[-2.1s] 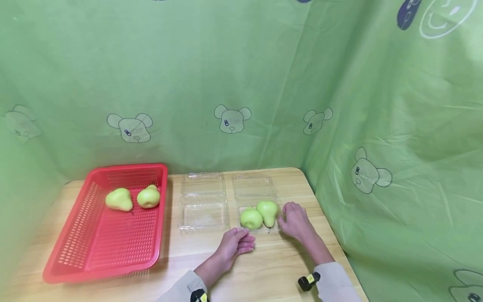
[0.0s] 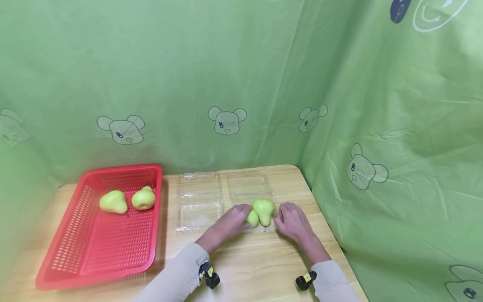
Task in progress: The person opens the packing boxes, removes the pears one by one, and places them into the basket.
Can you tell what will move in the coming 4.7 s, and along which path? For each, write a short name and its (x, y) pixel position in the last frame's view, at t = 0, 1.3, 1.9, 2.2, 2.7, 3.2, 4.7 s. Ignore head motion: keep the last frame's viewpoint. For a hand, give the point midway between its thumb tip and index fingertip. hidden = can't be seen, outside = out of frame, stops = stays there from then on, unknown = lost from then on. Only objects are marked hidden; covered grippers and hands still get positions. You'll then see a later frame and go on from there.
green pear: (250, 218) (247, 208) (232, 198) (222, 194) (210, 191) (191, 186) (150, 188)
left hand: (264, 216) (261, 205) (245, 196) (235, 192) (222, 189) (202, 185) (161, 186)

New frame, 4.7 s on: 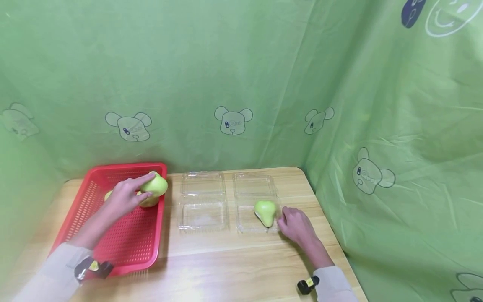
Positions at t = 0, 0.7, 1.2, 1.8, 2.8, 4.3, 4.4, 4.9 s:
green pear: (155, 185) (140, 195) (129, 201) (121, 216) (116, 222) stops
left hand: (166, 184) (153, 193) (143, 200) (134, 213) (133, 219) (147, 200) (150, 197) (167, 190)

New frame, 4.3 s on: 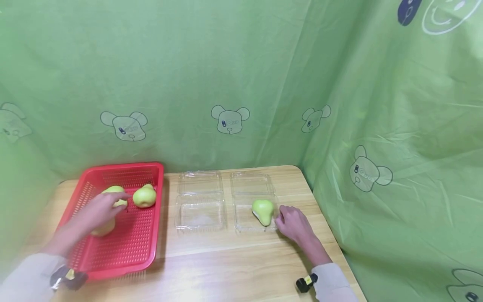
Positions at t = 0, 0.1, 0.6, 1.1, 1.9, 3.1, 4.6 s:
left hand: (143, 201) (147, 198) (164, 190) (182, 185) (229, 194) (267, 201) (270, 206)

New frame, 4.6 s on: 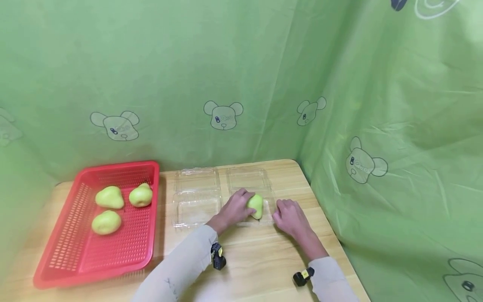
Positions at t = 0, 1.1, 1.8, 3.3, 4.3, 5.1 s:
green pear: (254, 206) (247, 198) (239, 189) (203, 181) (167, 180) (142, 188)
left hand: (267, 202) (259, 195) (250, 186) (215, 179) (177, 177) (153, 186)

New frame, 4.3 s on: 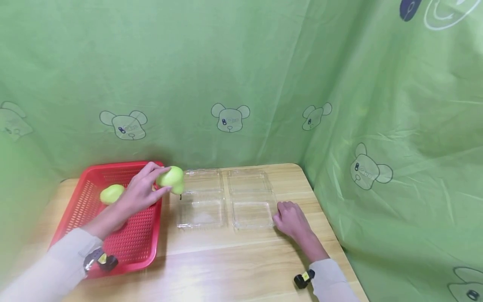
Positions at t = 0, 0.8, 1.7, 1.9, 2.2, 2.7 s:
green pear: (173, 180) (148, 187) (142, 208) (143, 214) (144, 218) (145, 218)
left hand: (183, 177) (160, 185) (156, 205) (158, 210) stops

